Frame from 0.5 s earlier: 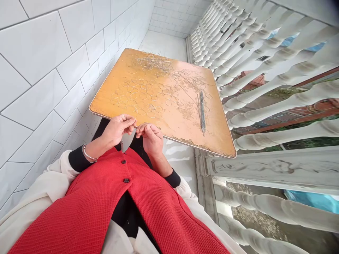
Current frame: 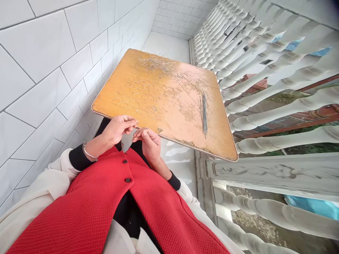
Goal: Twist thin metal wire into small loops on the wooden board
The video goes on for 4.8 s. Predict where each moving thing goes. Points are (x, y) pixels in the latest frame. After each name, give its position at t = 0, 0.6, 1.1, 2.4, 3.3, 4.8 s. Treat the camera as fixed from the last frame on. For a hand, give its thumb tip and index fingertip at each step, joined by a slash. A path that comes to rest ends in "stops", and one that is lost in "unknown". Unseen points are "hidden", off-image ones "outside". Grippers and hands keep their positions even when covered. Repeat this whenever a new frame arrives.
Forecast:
left hand: (138, 121)/(136, 125) (140, 118)/(140, 118) (130, 99)/(139, 114) (136, 118)/(137, 128) (135, 122)/(133, 131) (134, 128)/(132, 136)
right hand: (143, 132)/(137, 138) (145, 130)/(139, 135) (143, 132)/(137, 137) (141, 126)/(136, 127) (139, 130)/(133, 126) (154, 114)/(147, 111)

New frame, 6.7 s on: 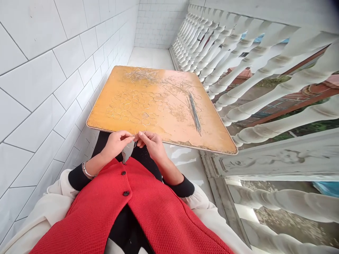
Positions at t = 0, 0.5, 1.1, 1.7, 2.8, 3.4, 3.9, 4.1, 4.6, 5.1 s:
left hand: (134, 136)/(133, 140) (137, 137)/(135, 138) (137, 137)/(134, 141) (137, 135)/(136, 138) (134, 133)/(134, 136) (137, 131)/(136, 133) (134, 131)/(131, 132) (133, 131)/(130, 131) (128, 139)/(127, 140) (130, 133)/(129, 133)
right hand: (138, 130)/(135, 139) (142, 130)/(137, 122) (141, 130)/(135, 126) (141, 131)/(137, 134) (136, 139)/(132, 140) (134, 141)/(129, 139) (135, 139)/(131, 138) (136, 138)/(133, 138) (136, 139)/(128, 138) (137, 134)/(132, 134)

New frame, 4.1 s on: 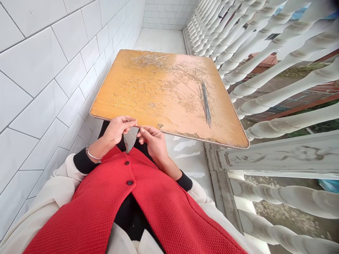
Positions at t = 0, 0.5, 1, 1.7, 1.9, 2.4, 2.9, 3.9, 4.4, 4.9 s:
left hand: (138, 122)/(135, 122) (133, 130)/(131, 130) (135, 123)/(134, 124) (136, 123)/(134, 125) (136, 123)/(133, 125) (135, 123)/(132, 126) (136, 127)/(133, 129) (138, 126)/(137, 130) (135, 125)/(133, 131) (134, 125)/(131, 129)
right hand: (141, 129)/(138, 129) (141, 130)/(133, 129) (142, 125)/(137, 125) (140, 126)/(137, 126) (138, 125)/(138, 127) (136, 124)/(137, 126) (136, 123)/(133, 125) (139, 121)/(139, 125) (138, 122)/(139, 125) (136, 124)/(138, 126)

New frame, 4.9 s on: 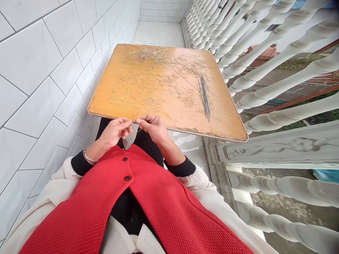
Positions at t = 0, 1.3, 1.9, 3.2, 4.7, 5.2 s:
left hand: (133, 121)/(130, 126) (133, 117)/(129, 120) (134, 118)/(133, 122) (131, 122)/(129, 124) (132, 132)/(131, 132) (130, 135)/(131, 136)
right hand: (135, 120)/(137, 122) (137, 124)/(135, 123) (137, 124)/(134, 123) (138, 126)/(131, 124) (133, 119)/(133, 122) (134, 118)/(133, 125)

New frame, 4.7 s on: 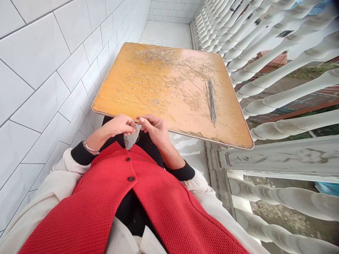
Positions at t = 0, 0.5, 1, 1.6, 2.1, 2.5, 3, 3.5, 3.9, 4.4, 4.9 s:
thin metal wire piece: (136, 128) (137, 128) (138, 126) (137, 124) (140, 121) (142, 122) (142, 121) (143, 122) (144, 123) (141, 122) (140, 122)
left hand: (136, 131)/(135, 132) (134, 135)/(134, 135) (135, 136)/(136, 136) (137, 126)/(135, 127) (138, 124)/(137, 125) (140, 126)/(140, 123) (138, 125)/(136, 126) (139, 127)/(137, 128) (140, 125)/(139, 129) (138, 121)/(138, 127) (141, 123)/(138, 126)
right hand: (138, 118)/(137, 121) (139, 117)/(138, 124) (137, 119)/(140, 124) (135, 127)/(138, 125) (138, 126)/(140, 123) (141, 121)/(143, 124) (138, 126)/(139, 124) (143, 119)/(143, 125) (145, 120)/(146, 126) (143, 118)/(143, 125) (140, 119)/(142, 125)

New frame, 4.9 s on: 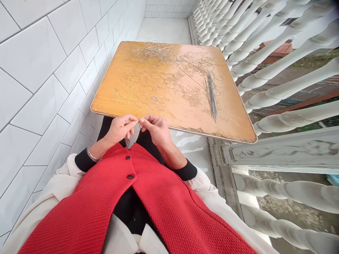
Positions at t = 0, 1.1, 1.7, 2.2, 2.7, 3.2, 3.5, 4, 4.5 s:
thin metal wire piece: (139, 121) (135, 119) (135, 118) (135, 119) (135, 119) (133, 118) (133, 118) (131, 117) (128, 118)
left hand: (139, 122)/(137, 125) (137, 117)/(135, 120) (137, 116)/(134, 120) (137, 115)/(134, 120) (135, 117)/(133, 121) (135, 117)/(132, 122) (134, 117)/(132, 122) (130, 115)/(129, 117) (128, 116)/(127, 117)
right hand: (138, 118)/(141, 124) (138, 124)/(136, 122) (142, 121)/(134, 120) (141, 120)/(134, 118) (141, 120)/(137, 122) (139, 120)/(135, 121) (138, 120)/(134, 120) (134, 121)/(133, 119) (133, 120)/(130, 124)

